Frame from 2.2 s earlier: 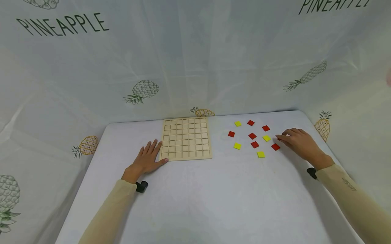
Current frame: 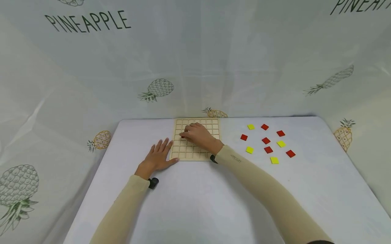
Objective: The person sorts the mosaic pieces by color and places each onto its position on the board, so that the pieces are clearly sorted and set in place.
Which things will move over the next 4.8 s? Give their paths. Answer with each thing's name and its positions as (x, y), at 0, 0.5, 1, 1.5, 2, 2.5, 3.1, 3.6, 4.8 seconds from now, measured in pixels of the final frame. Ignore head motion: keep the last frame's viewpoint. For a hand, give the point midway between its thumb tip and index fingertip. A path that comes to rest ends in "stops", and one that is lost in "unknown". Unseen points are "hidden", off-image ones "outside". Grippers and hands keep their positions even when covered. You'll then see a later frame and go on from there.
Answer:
right hand: (182, 138) (176, 137) (175, 139) (175, 139) (178, 139) (183, 140) (217, 140) (251, 146) (272, 154)

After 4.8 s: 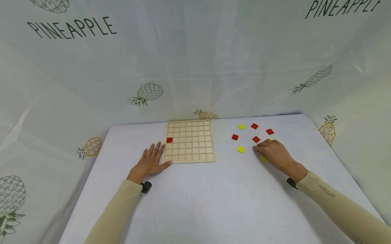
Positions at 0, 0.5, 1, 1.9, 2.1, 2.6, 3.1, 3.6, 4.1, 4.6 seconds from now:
red square mosaic tile: (257, 148) (257, 149) (242, 145) (200, 141) (194, 141) (180, 140) (175, 139) stops
right hand: (262, 152) (263, 153) (246, 148) (202, 144) (194, 143) (179, 141) (174, 141) (174, 141) (175, 142) (188, 141)

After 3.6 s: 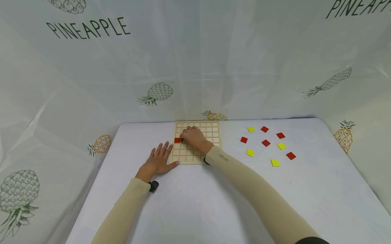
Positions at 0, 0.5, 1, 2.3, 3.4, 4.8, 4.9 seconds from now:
red square mosaic tile: (244, 140) (244, 140) (244, 140) (243, 142) (235, 141) (189, 140) (189, 140)
right hand: (182, 142) (183, 142) (196, 142) (244, 143) (237, 144) (188, 141) (188, 141)

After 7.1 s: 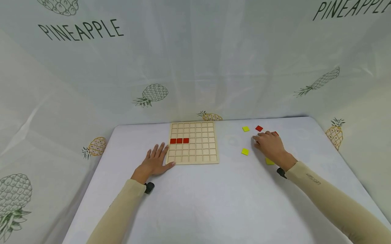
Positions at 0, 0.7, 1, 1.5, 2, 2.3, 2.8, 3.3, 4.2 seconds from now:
red square mosaic tile: hidden (257, 143) (256, 143) (254, 144) (252, 145) (251, 145) (237, 140) (205, 139) (191, 140)
right hand: (258, 143) (261, 146) (260, 146) (257, 146) (255, 147) (255, 148) (239, 142) (205, 141) (191, 143)

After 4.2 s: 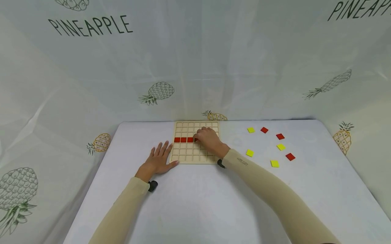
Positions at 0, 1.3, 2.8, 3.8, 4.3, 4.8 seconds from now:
red square mosaic tile: (290, 157) (290, 157) hidden (289, 156) (287, 156) (271, 148)
right hand: (196, 142) (200, 144) (274, 154) (292, 159) (291, 159) (275, 151)

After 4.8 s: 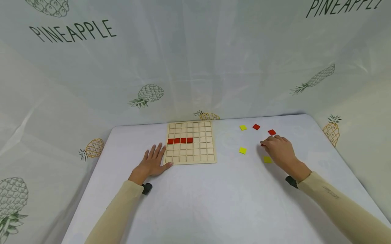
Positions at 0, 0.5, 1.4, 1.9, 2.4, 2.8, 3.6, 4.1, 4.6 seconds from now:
red square mosaic tile: (263, 145) (237, 141) (204, 140) (197, 140) stops
right hand: (267, 147) (240, 143) (204, 142) (197, 141) (196, 143) (195, 142) (199, 144) (208, 142) (243, 134)

